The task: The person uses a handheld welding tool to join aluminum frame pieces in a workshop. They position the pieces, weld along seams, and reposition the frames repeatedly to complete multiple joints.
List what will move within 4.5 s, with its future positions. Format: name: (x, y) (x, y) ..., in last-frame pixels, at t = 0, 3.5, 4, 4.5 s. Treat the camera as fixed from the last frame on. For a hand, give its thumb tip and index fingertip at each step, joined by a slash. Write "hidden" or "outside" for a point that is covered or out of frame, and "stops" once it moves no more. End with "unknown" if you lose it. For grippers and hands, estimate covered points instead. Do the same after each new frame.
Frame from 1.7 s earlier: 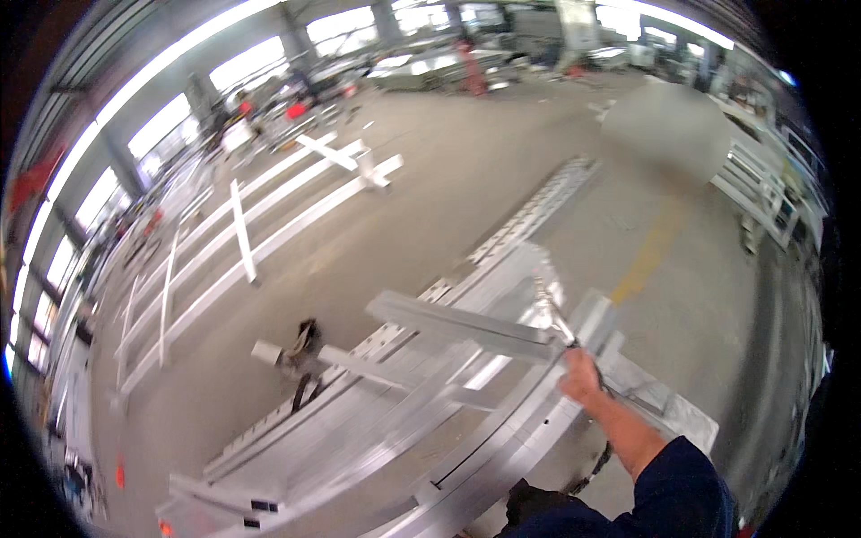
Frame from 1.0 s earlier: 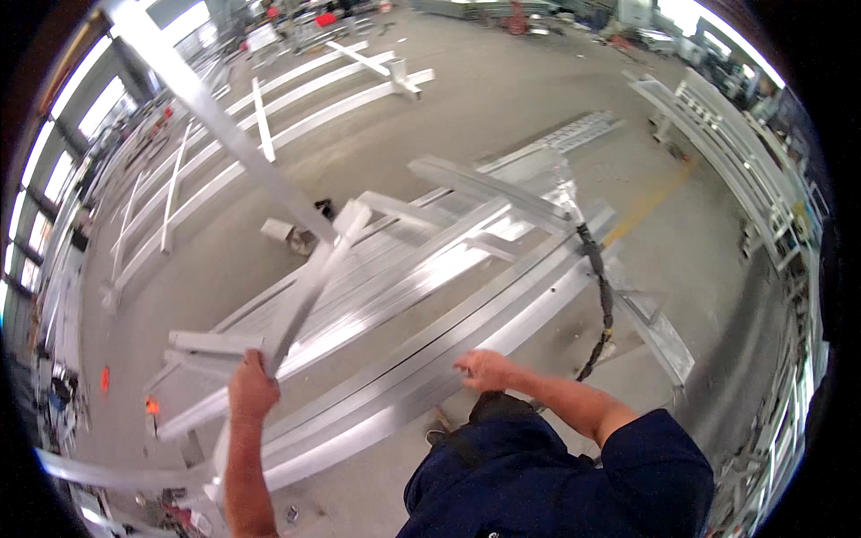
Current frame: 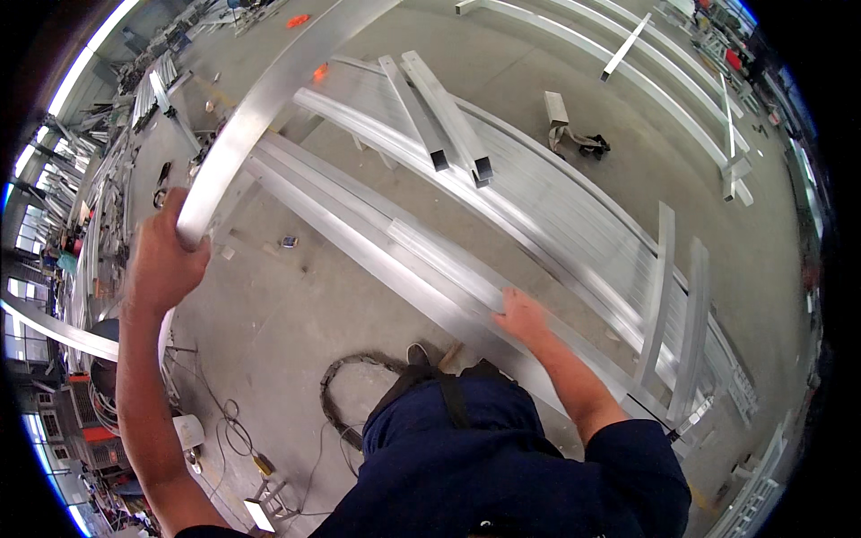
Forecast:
aluminum frame with two square-tube uprights: (222, 168) (635, 392) (663, 386) (581, 291)
right hand: (495, 316)/(508, 294) (576, 363)/(584, 353) (570, 362)/(578, 358) (565, 355)/(574, 345)

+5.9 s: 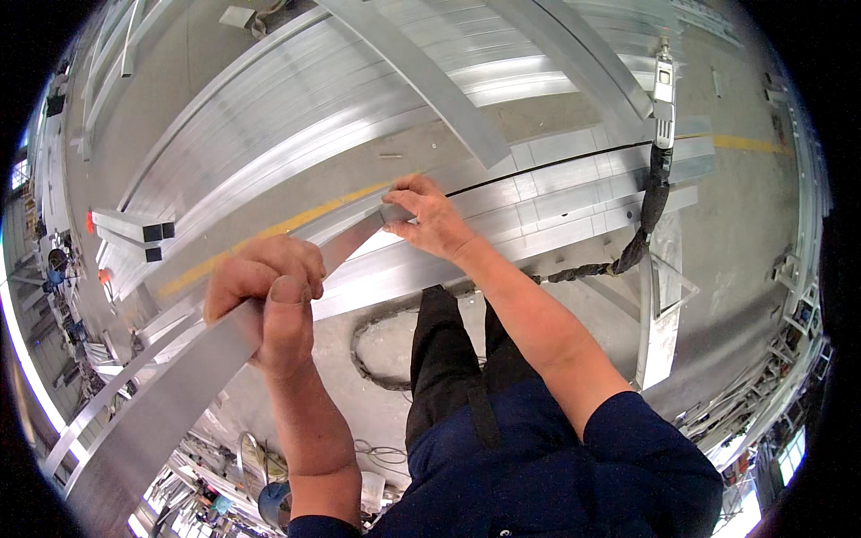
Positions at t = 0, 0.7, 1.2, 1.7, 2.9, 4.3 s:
aluminum frame with two square-tube uprights: (222, 343) (231, 341) (233, 338) (230, 323) (253, 349) (251, 365)
left hand: (292, 280)/(279, 295) (299, 288)/(280, 298) (297, 285)/(282, 298) (294, 273)/(279, 290) (313, 302)/(289, 312) (306, 286)/(295, 300)
right hand: (391, 228)/(388, 201) (392, 227)/(381, 209) (392, 225)/(382, 210) (396, 226)/(385, 199) (395, 236)/(385, 216) (576, 186)/(574, 173)

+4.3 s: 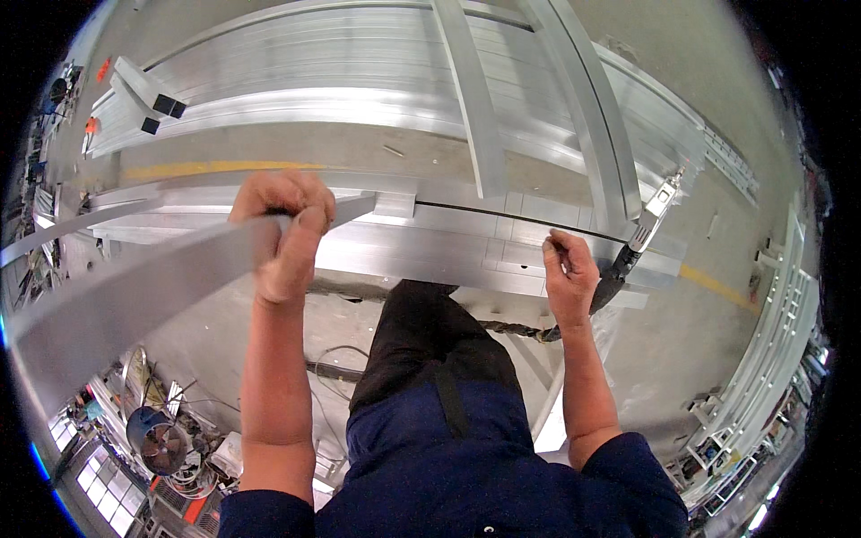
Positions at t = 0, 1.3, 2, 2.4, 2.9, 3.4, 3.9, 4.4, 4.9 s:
aluminum frame with two square-tube uprights: (229, 253) (268, 344) (233, 263) (228, 214) (218, 238) (233, 271) (240, 302) (245, 250) (250, 247)
left hand: (317, 207)/(298, 216) (335, 218)/(308, 217) (317, 210)/(300, 210) (325, 194)/(309, 203) (310, 193)/(293, 206) (305, 211)/(284, 218) (306, 204)/(282, 221) (310, 204)/(284, 219) (316, 196)/(289, 209)
right hand: (549, 246)/(552, 235) (384, 214)/(391, 211) (570, 206)/(569, 192) (672, 233)/(688, 222) (630, 235)/(658, 220) (392, 231)/(404, 203) (362, 239)/(370, 210) (399, 227)/(415, 194) (535, 257)/(534, 243)

